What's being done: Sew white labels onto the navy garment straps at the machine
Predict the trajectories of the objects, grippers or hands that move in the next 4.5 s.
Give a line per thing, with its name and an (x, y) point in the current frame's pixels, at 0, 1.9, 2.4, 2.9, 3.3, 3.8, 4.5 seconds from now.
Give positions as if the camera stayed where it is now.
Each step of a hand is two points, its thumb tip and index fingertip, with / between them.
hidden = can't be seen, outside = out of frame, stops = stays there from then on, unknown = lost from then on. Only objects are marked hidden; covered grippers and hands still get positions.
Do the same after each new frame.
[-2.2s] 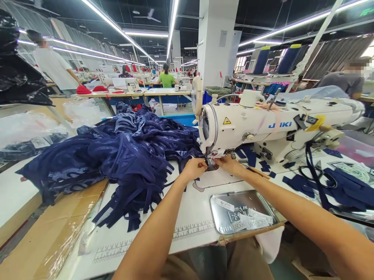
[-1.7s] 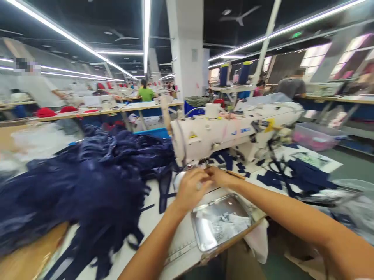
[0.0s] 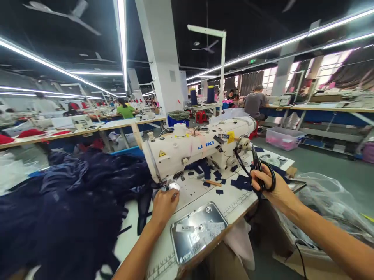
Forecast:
black scissors: (260, 171) (253, 173) (253, 173) hidden hidden hidden hidden
navy garment with straps: (144, 204) (145, 206) (146, 206) (146, 211) stops
left hand: (177, 194)/(179, 196) (166, 198)/(170, 196) (168, 197)/(170, 196) stops

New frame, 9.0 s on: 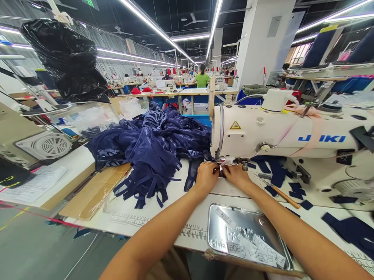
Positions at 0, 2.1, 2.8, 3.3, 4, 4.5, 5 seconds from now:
navy garment with straps: (192, 171) (194, 161) (196, 164) stops
left hand: (216, 171)/(220, 170) (205, 167)/(209, 168) (209, 162)/(212, 165) (211, 160)/(215, 162) stops
right hand: (224, 168)/(222, 169) (228, 169)/(223, 165) (236, 181)/(225, 174) (236, 180)/(225, 178) (235, 182)/(226, 182) (232, 181)/(224, 181) (230, 179)/(222, 177)

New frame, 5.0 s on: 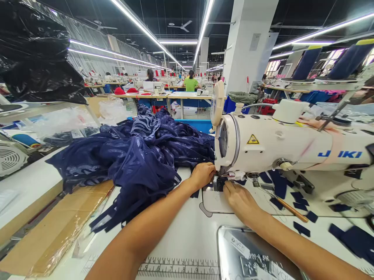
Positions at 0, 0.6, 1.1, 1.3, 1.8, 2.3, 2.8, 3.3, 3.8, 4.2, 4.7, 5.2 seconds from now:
navy garment with straps: (197, 179) (197, 185) (197, 198) (194, 205) (202, 212) (214, 200) (212, 200) (218, 220) (219, 226) (224, 206) (219, 194) (223, 199)
white label: hidden hidden hidden hidden hidden hidden hidden hidden hidden hidden (275, 264) (293, 232)
left hand: (213, 171)/(214, 174) (211, 178)/(217, 178) (194, 194)/(193, 194) (194, 201)/(190, 206) (208, 225)/(212, 235) (208, 196)/(212, 199) (208, 196)/(209, 198) (222, 222)/(217, 226) (229, 235)/(226, 238) (232, 215)/(235, 218) (232, 199)/(225, 200) (235, 202)/(226, 207)
right hand: (236, 193)/(225, 191) (237, 185)/(231, 178) (245, 193)/(233, 186) (225, 210)/(213, 196) (189, 159)/(190, 162) (232, 190)/(223, 187) (236, 185)/(228, 180) (251, 172)/(247, 179) (258, 199)/(255, 201) outside (288, 271)/(277, 272) (298, 222)/(302, 224)

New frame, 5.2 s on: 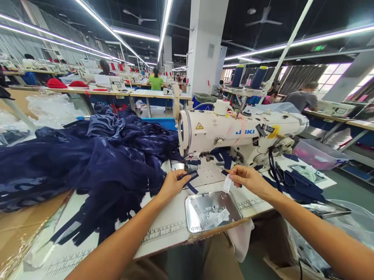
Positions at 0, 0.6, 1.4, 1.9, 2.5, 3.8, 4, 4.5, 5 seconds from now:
navy garment with straps: (188, 179) (190, 193) (190, 193) (193, 194) (185, 179) (184, 183) (186, 183) (185, 167) (184, 178)
white label: (227, 184) (202, 187) (198, 179) (216, 171) (204, 177) (191, 179) (192, 179) (195, 167) hidden
left hand: (194, 176)/(189, 182) (194, 177)/(196, 178) (201, 182)/(196, 188) (199, 189)/(198, 181) (191, 174)/(186, 180) (195, 178)/(192, 181) (197, 180)/(194, 181) (188, 168)/(187, 172) (186, 181)/(183, 184)
right hand: (228, 175)/(232, 178) (206, 178)/(210, 185) (204, 176)/(201, 174) (219, 168)/(221, 171) (210, 170)/(211, 175) (193, 173)/(196, 178) (194, 175)/(196, 179) (227, 161)/(229, 159) (229, 158)/(225, 158)

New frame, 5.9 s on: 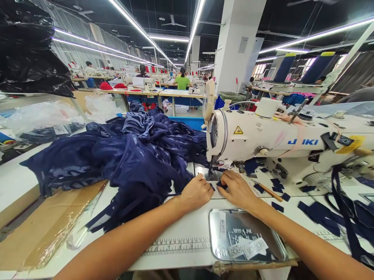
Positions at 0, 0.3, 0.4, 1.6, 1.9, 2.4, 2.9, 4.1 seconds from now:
navy garment with straps: (207, 188) (209, 188) (209, 188) (211, 185) (211, 184) (211, 185) (211, 185) (210, 181)
small navy fabric tab: (220, 184) (220, 185) (221, 185) (217, 184) (218, 184) (217, 185) (217, 185) (214, 179)
left hand: (210, 189)/(206, 191) (210, 189)/(206, 191) (210, 189)/(206, 192) (212, 186)/(210, 188) (213, 187)/(211, 188) (211, 188)/(209, 189) (211, 188)/(208, 191) (213, 191)/(215, 188)
right hand: (221, 185)/(222, 187) (225, 181)/(224, 187) (224, 181)/(223, 187) (220, 181)/(222, 188) (220, 182)/(223, 189) (219, 182)/(218, 188) (221, 186)/(212, 186) (227, 182)/(214, 178)

